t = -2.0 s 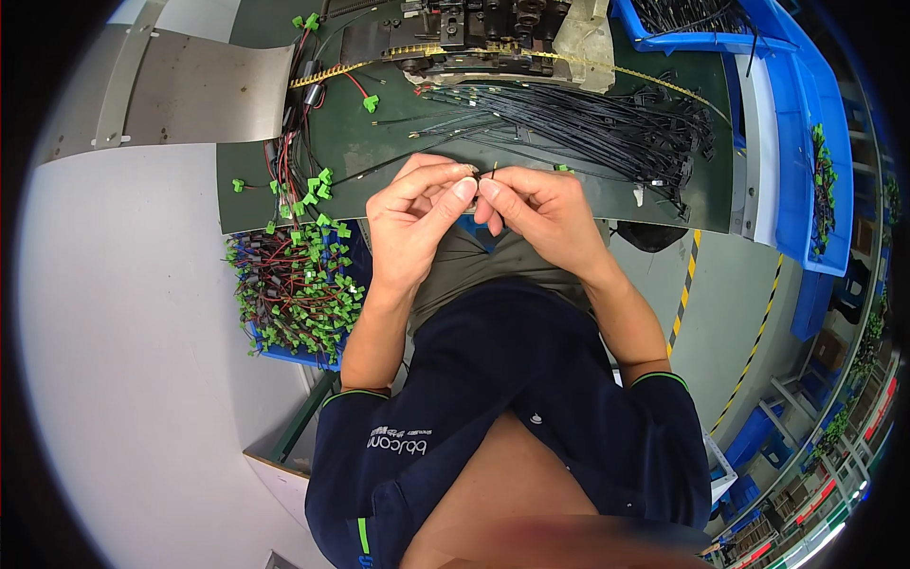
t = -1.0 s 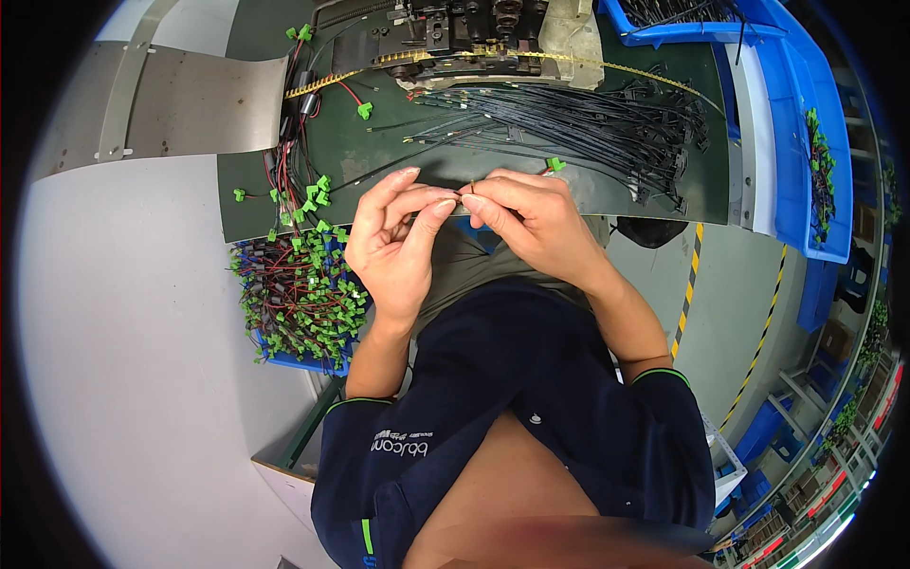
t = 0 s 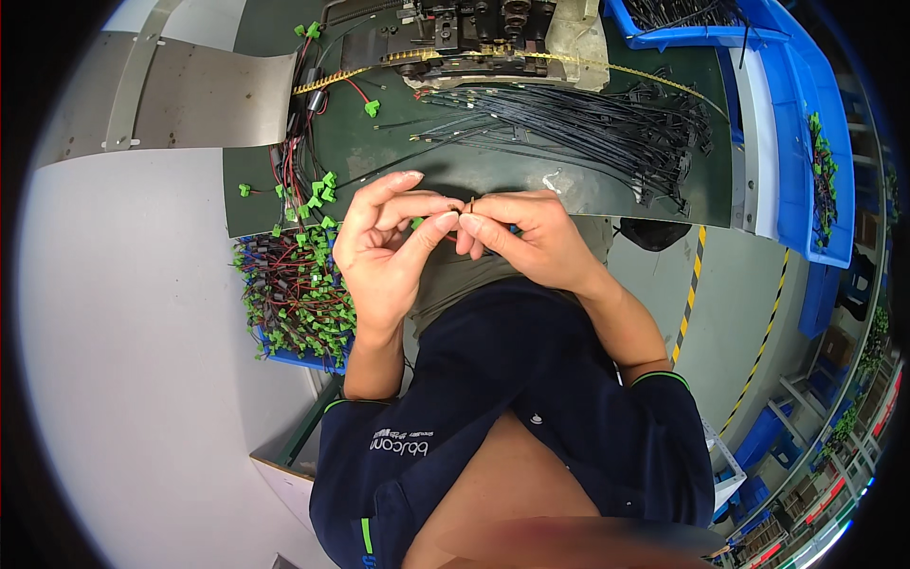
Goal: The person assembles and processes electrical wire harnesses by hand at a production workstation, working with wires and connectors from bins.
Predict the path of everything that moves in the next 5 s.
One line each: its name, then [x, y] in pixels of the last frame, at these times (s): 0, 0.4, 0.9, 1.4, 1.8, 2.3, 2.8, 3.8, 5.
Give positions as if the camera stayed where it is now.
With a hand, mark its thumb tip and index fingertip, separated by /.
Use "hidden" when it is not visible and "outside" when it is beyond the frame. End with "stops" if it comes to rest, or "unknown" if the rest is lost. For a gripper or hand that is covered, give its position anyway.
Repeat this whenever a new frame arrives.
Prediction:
red-black wire harness with green connectors: [449, 232] [450, 224] [480, 229] [473, 203] [504, 220] [516, 213] [515, 164] [515, 158] hidden
red-black wire harness with green connectors: [316, 98] [316, 98] [316, 98] [316, 98] [316, 98] [316, 98] [328, 107] [330, 107] [304, 142]
left hand: [445, 217]/[412, 172] [451, 204]/[424, 164] [457, 201]/[430, 154] [468, 200]/[451, 154] [489, 207]/[482, 197] [383, 115]/[370, 102] [376, 139]/[385, 103] [337, 151]/[356, 120] [268, 150]/[275, 134]
right hand: [467, 223]/[466, 241] [473, 210]/[471, 225] [475, 205]/[470, 216] [483, 200]/[473, 202] [487, 221]/[479, 211] [509, 159]/[494, 176] [513, 70]/[493, 81] [513, 65]/[494, 73] [775, 157]/[787, 136]

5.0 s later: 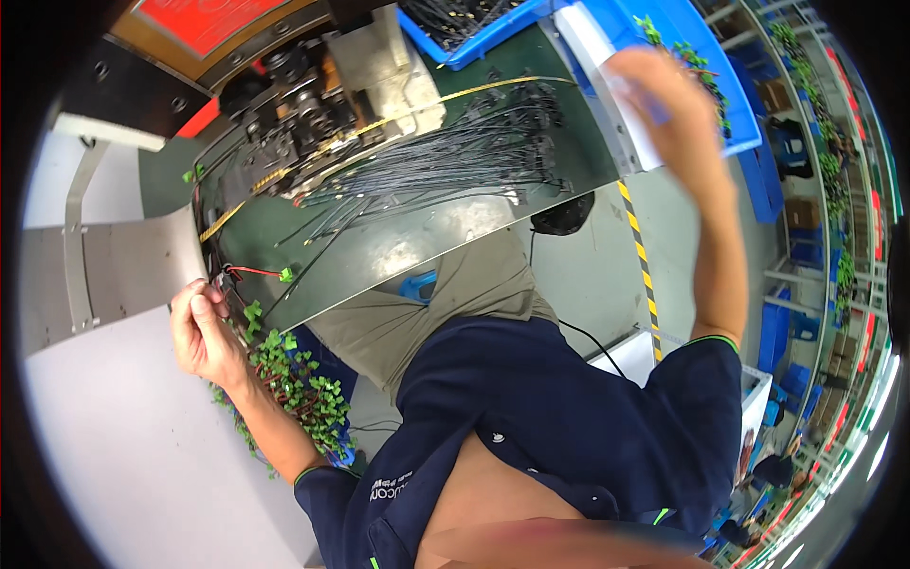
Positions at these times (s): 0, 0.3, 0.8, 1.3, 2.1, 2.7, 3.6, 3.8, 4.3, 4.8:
red-black wire harness with green connectors: [223, 280] [191, 330] [174, 370] [166, 405] [247, 362] [344, 314] [336, 319] [347, 315] [382, 302] [383, 291]
black lead wire: hidden hidden [305, 253] [281, 259] [391, 125] [372, 196] [513, 174] [521, 229] [421, 290] [393, 276]
left hand: [198, 297]/[198, 282] [139, 386]/[139, 364] [121, 459]/[114, 430] [129, 482]/[120, 458] [201, 469]/[208, 462] [332, 289]/[344, 285] [316, 291]/[326, 293] [344, 308]/[348, 304] [366, 295]/[363, 280] [379, 286]/[373, 275]
right hand: [614, 94]/[615, 67] [448, 208]/[445, 200] [391, 227]/[376, 219] [311, 241]/[305, 232] [398, 118]/[376, 119] [374, 181]/[352, 192] [517, 177]/[504, 181] [507, 197]/[492, 202] [428, 299]/[415, 290] [394, 276]/[392, 271]

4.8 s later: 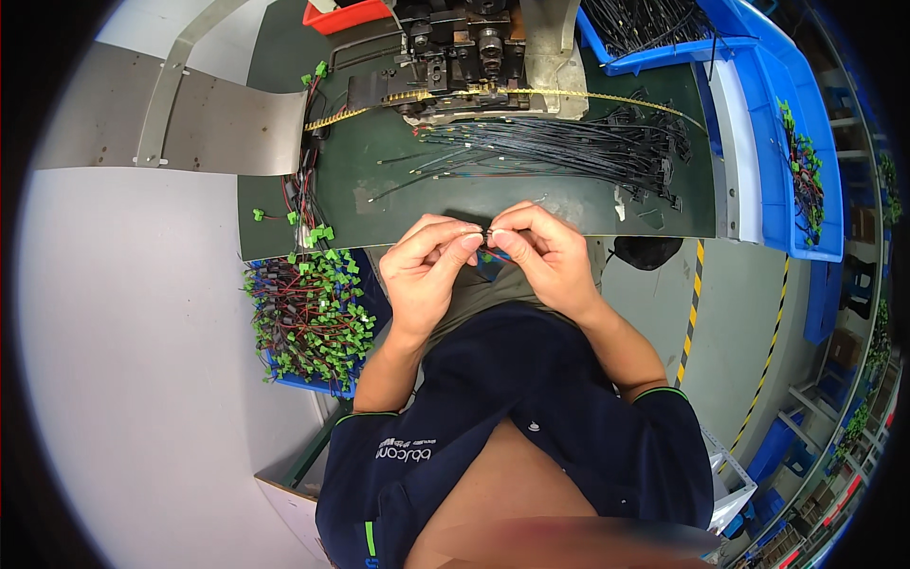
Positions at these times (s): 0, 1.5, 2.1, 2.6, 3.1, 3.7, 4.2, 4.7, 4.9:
red-black wire harness with green connectors: [488, 245] [494, 242] [485, 256] [475, 271] [496, 271] [474, 251] [481, 246] [483, 234] [483, 230]
black lead wire: [492, 236] [500, 215] [489, 248] [559, 242] [508, 237] [477, 243] hidden hidden hidden
left hand: [472, 241]/[472, 228] [474, 235]/[473, 218] [472, 252]/[470, 239] [457, 300]/[448, 290] [462, 294]/[460, 283] [465, 254]/[461, 236] [480, 259]/[474, 241] [474, 279]/[471, 269] [471, 261]/[466, 246]
right hand: [493, 237]/[493, 231] [503, 229]/[503, 225] [488, 258]/[488, 250] [554, 236]/[550, 232] [514, 251]/[505, 245] [483, 249]/[484, 243] [484, 245]/[465, 241] [483, 286]/[473, 265] [478, 271]/[473, 258]

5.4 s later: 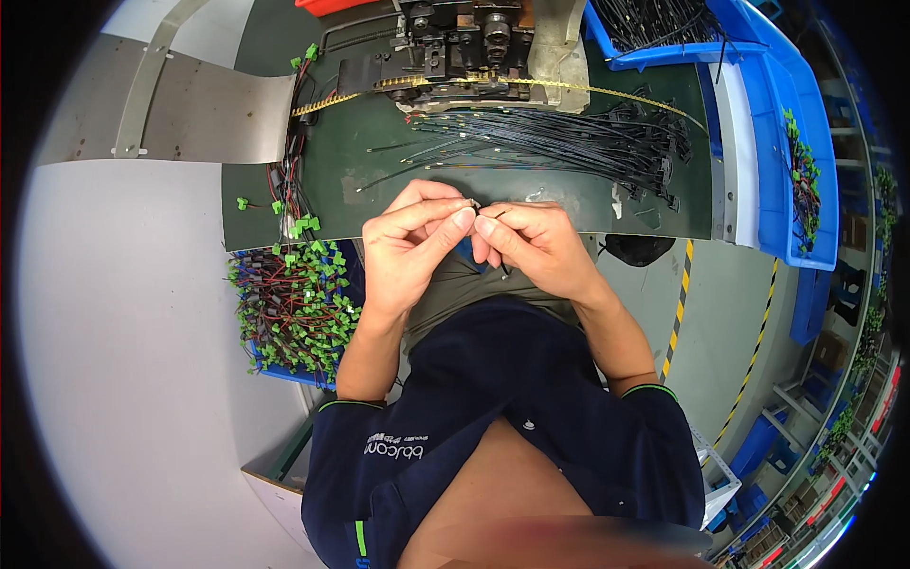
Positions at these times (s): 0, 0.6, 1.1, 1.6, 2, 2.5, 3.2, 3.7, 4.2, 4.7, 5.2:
red-black wire harness with green connectors: [479, 213] [471, 216] [471, 215] [490, 222] [502, 207] [493, 173] [492, 174] [601, 256] [864, 190] hidden hidden
black lead wire: [502, 259] [491, 266] [493, 263] [507, 253] [513, 214] [506, 196] [506, 197] [588, 283] hidden hidden hidden
red-black wire harness with green connectors: hidden hidden hidden hidden hidden hidden hidden [302, 161] [315, 245] [407, 288] [425, 261]
left hand: [465, 221]/[467, 203] [459, 217]/[461, 201] [458, 215]/[459, 200] [397, 185]/[399, 169] [339, 134]/[330, 117] [352, 131]/[328, 114] [346, 133]/[331, 117] [307, 176]/[307, 169] [294, 254]/[301, 240] [386, 276]/[378, 247] [398, 252]/[403, 233]
right hand: [483, 225]/[473, 244] [477, 226]/[468, 248] [476, 222]/[465, 238] [494, 198]/[483, 229] [508, 137]/[490, 158] [498, 95]/[476, 106] [498, 96]/[476, 103] [659, 217]/[630, 228] [875, 215]/[873, 210] [570, 151]/[570, 137] [641, 120]/[640, 106]

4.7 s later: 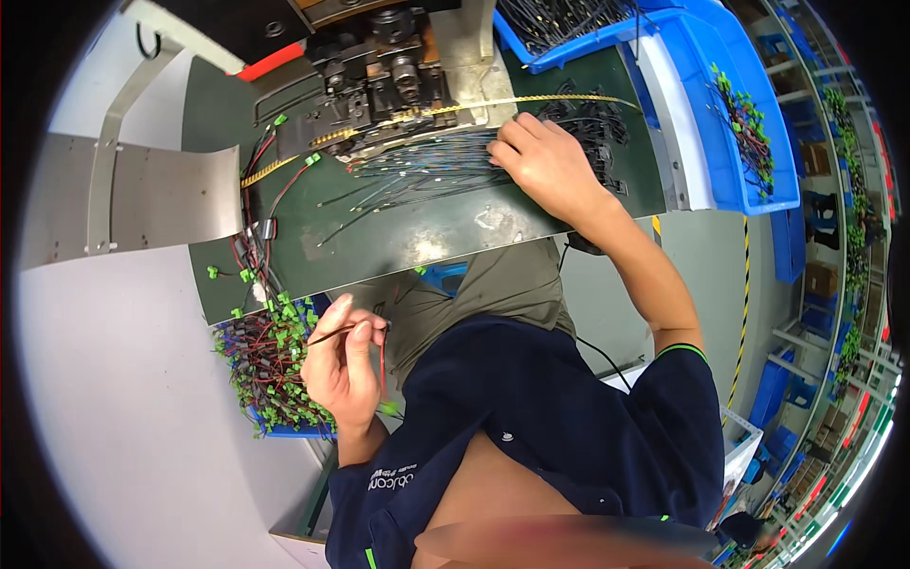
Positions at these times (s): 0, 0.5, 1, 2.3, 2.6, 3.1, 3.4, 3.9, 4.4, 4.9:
red-black wire harness with green connectors: [378, 330] [390, 301] [399, 299] [431, 271] [439, 265] [452, 273] [437, 272] [451, 283] [449, 283] [441, 283]
black lead wire: hidden [544, 112] [706, 87] [431, 255] [425, 237] [431, 267] [436, 285] [427, 255] [429, 244] [442, 261]
left hand: [357, 323]/[343, 297] [363, 297]/[364, 280] [379, 294]/[388, 284] [406, 259]/[403, 248] [403, 260]/[397, 244] [405, 257]/[402, 244] [411, 253]/[409, 249] [414, 258]/[414, 246] [417, 259]/[419, 241] [425, 260]/[426, 246]
right hand: [508, 163]/[505, 150] [566, 118]/[562, 104] [687, 108]/[677, 97] [433, 260]/[429, 242] [431, 247]/[431, 239] [424, 258]/[421, 253] [429, 248]/[425, 242] [431, 262]/[420, 263] [433, 261]/[425, 265] [439, 250]/[428, 267]

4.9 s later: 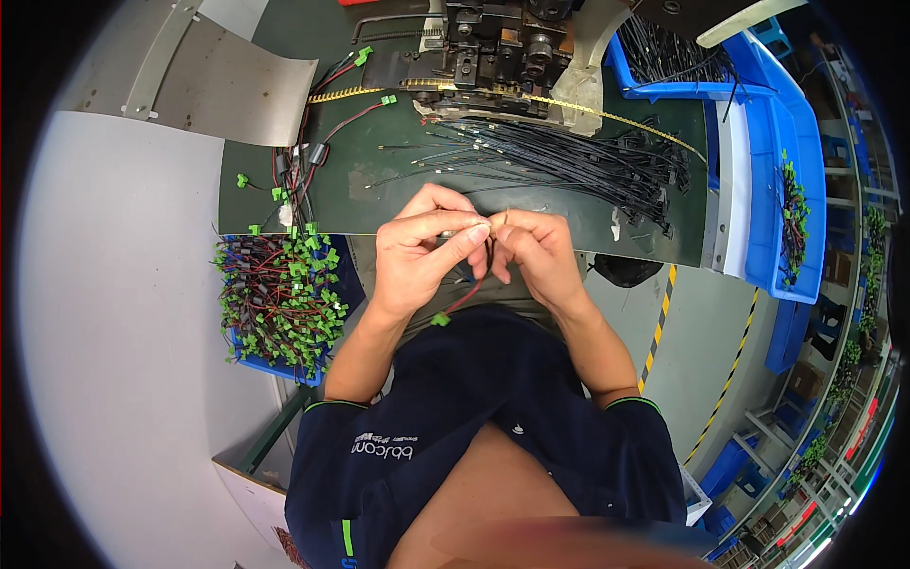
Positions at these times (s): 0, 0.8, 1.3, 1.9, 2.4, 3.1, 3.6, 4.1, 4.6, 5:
red-black wire harness with green connectors: [485, 263] [493, 270] [491, 270] [507, 221] [507, 194] [495, 207] [487, 227] [495, 232] [498, 226] [499, 193]
black lead wire: [493, 242] [487, 224] [489, 223] [516, 194] [510, 209] [498, 221] [486, 193] [492, 195] [504, 208] [502, 214]
red-black wire harness with green connectors: [317, 154] [317, 154] [317, 154] [331, 134] [342, 152] [344, 159] [331, 188] stops
left hand: [477, 236]/[484, 223] [472, 228]/[480, 211] [475, 228]/[482, 211] [342, 153]/[332, 132] [348, 158]/[344, 148] [378, 168]/[367, 146] [464, 198]/[471, 177] [465, 198]/[473, 178] [467, 202]/[469, 183] [340, 169]/[333, 157]
right hand: [492, 230]/[476, 243] [488, 235]/[476, 246] [490, 234]/[477, 249] [519, 150]/[498, 161] [519, 108]/[497, 117] [502, 129]/[480, 144] [479, 199]/[468, 218] [483, 204]/[474, 226] [504, 161]/[486, 186] [517, 109]/[493, 115]

